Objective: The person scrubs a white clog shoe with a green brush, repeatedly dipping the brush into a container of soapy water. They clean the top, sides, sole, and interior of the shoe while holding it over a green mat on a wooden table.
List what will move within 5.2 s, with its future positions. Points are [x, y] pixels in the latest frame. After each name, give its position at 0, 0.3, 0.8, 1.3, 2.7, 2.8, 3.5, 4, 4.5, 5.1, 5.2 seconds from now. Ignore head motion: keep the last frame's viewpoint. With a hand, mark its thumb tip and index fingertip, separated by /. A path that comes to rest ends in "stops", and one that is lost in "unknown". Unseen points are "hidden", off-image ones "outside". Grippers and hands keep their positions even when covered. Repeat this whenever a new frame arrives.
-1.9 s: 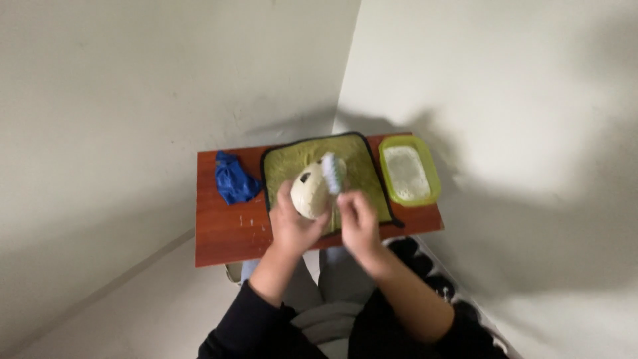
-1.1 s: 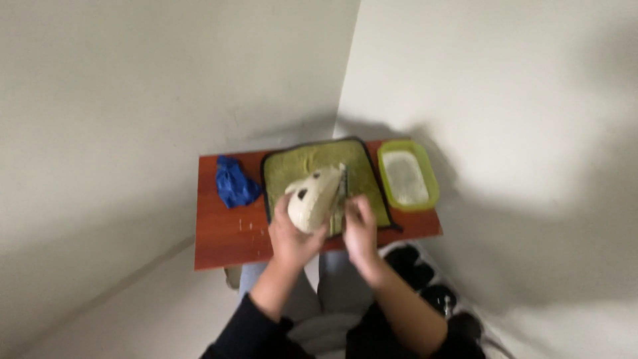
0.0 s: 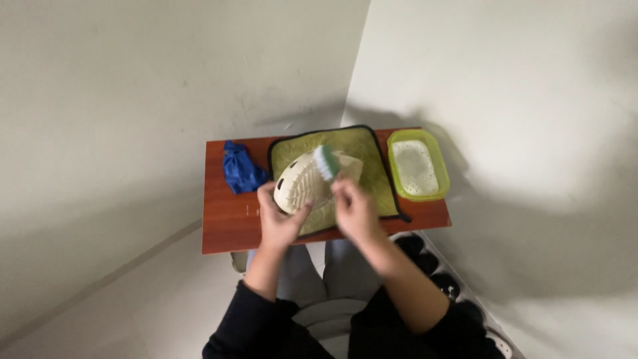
white clog shoe: [310, 181] [323, 178] [312, 180] [321, 179] [311, 179] [310, 180] [297, 185] [311, 193] [326, 190] stops
green scrub brush: [331, 173] [303, 185] [345, 171] [316, 191] [361, 171] [360, 172] [337, 178] [363, 177] [381, 187] [419, 169] [419, 168]
left hand: [310, 204]/[277, 186] [315, 206]/[295, 181] [312, 205]/[288, 175] [311, 207]/[283, 177] [298, 208]/[274, 181] [294, 210]/[271, 182] [279, 211]/[257, 192] [295, 227]/[281, 199] [308, 227]/[304, 205] [308, 220]/[301, 208] [312, 222]/[298, 208]
right hand: [334, 191]/[332, 191] [312, 208]/[309, 207] [348, 186]/[344, 185] [321, 211]/[320, 216] [362, 177]/[361, 179] [359, 183]/[356, 184] [340, 194]/[338, 194] [368, 188]/[366, 188] [388, 186]/[388, 189] [416, 184]/[422, 178] [418, 182]/[422, 177]

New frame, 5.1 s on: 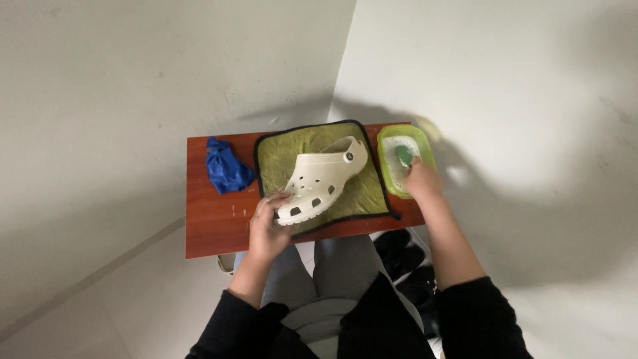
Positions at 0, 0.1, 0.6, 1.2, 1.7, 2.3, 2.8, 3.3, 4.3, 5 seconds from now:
white clog shoe: [320, 181] [317, 179] [316, 177] [317, 176] [317, 177] [316, 171] [313, 165] [314, 167] [322, 189] [319, 185]
green scrub brush: [407, 160] [407, 159] [403, 158] [404, 159] [397, 156] [419, 154] [372, 162] [328, 187] [351, 185] [345, 174]
left hand: [295, 214]/[288, 202] [299, 216]/[285, 202] [305, 215]/[283, 197] [306, 215]/[285, 199] [305, 217]/[283, 198] [305, 207]/[286, 185] [309, 198]/[288, 175] [308, 203]/[295, 182] [298, 217]/[307, 199] [296, 214]/[304, 201]
right hand: [404, 175]/[409, 169] [406, 173]/[410, 168] [398, 176]/[403, 174] [402, 177]/[406, 173] [397, 168]/[399, 167] [425, 160]/[428, 164] [379, 169]/[379, 168] [332, 200]/[332, 202] [363, 204]/[357, 197] [347, 192]/[344, 190]

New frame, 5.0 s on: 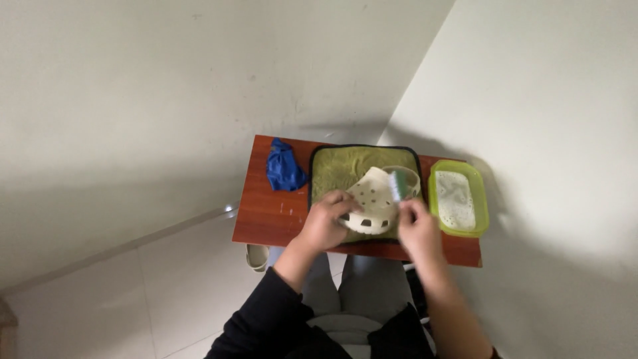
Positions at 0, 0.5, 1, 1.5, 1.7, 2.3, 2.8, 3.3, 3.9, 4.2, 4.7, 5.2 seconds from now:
white clog shoe: [377, 198] [377, 200] [374, 196] [377, 198] [373, 195] [372, 194] [362, 200] [362, 198] [360, 202] [359, 201] [366, 194] [374, 193]
green scrub brush: [402, 193] [396, 203] [389, 219] [408, 204] [396, 208] [392, 210] [415, 202] [408, 202] [415, 206] [411, 202] [401, 198] [413, 196]
left hand: [348, 221]/[360, 210] [342, 223]/[357, 212] [336, 220]/[353, 211] [353, 221]/[357, 212] [349, 216]/[349, 207] [345, 221]/[341, 203] [333, 229]/[324, 207] [330, 227]/[323, 207] [327, 232]/[319, 210] [327, 230]/[320, 207] [347, 222]/[336, 194] [362, 218]/[352, 190]
right hand: [400, 211]/[397, 209] [399, 214]/[399, 215] [389, 238]/[390, 234] [406, 222]/[402, 219] [397, 223]/[395, 223] [393, 226]/[392, 226] [413, 215]/[412, 213] [413, 216]/[411, 214] [420, 216]/[417, 216] [414, 213]/[413, 213] [402, 211]/[400, 210] [416, 207]/[415, 208]

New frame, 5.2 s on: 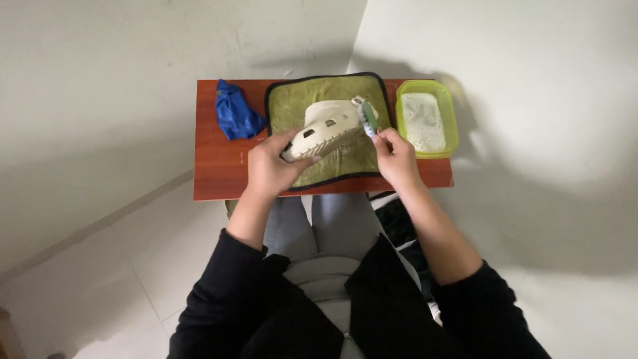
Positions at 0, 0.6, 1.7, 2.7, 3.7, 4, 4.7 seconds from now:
green scrub brush: [372, 127] [353, 132] [328, 136] [351, 134] [341, 140] [335, 137] [343, 142]
left hand: [317, 158]/[301, 128] [305, 168]/[296, 141] [315, 157]/[285, 134] [314, 163]/[291, 135] [312, 159]/[289, 131] [307, 147]/[280, 128] [293, 141]/[273, 134]
right hand: [376, 138]/[376, 139] [357, 148]/[353, 147] [331, 156]/[328, 160] [353, 150]/[352, 151] [345, 157]/[342, 160] [339, 156]/[338, 158] [345, 156]/[345, 155]

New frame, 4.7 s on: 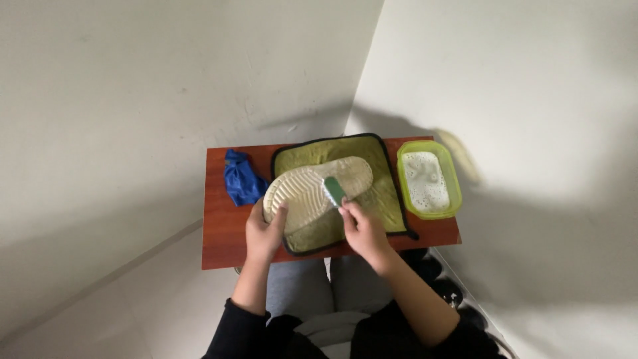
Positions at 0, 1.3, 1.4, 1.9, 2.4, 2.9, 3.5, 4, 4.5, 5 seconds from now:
white clog shoe: [316, 187] [310, 189] [310, 188] [312, 184] [310, 183] [312, 185] [313, 186] [315, 186] [319, 188] [323, 199]
green scrub brush: [338, 197] [352, 180] [359, 174] [344, 188] [359, 174] [356, 177] [357, 176] [351, 180] [374, 179] [361, 181]
left hand: [288, 204]/[269, 195] [283, 201]/[267, 194] [285, 201]/[267, 193] [286, 198]/[266, 184] [295, 201]/[268, 182] [297, 205]/[267, 182] [294, 209]/[267, 182] [293, 208]/[266, 184] [292, 214]/[269, 187] [299, 230]/[275, 197]
right hand: [341, 211]/[340, 211] [353, 194]/[352, 192] [358, 185]/[358, 185] [345, 201]/[345, 200] [358, 184]/[361, 181] [354, 188]/[357, 185] [354, 189]/[356, 186] [347, 197]/[347, 196] [371, 190]/[371, 191] [363, 200]/[359, 198]

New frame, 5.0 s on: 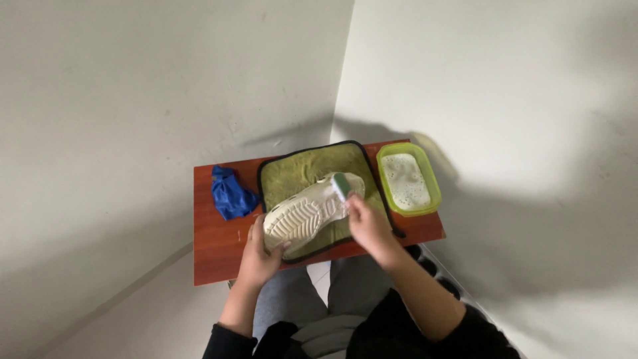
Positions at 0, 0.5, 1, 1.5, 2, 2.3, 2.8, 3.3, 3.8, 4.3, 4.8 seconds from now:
green scrub brush: [344, 192] [359, 190] [362, 193] [339, 202] [353, 191] [338, 198] [302, 222] [336, 199] [303, 221] [357, 193] [364, 189]
left hand: [288, 244]/[264, 214] [280, 237]/[267, 218] [289, 243]/[275, 223] [288, 240]/[274, 219] stops
right hand: [348, 210]/[344, 208] [359, 204]/[357, 204] [364, 212]/[361, 207] [341, 225]/[338, 220] [355, 210]/[352, 207] [341, 218]/[337, 210] [309, 244]/[303, 241] [335, 216]/[333, 205] [313, 240]/[300, 232] [355, 214]/[351, 209] [367, 208]/[363, 202]

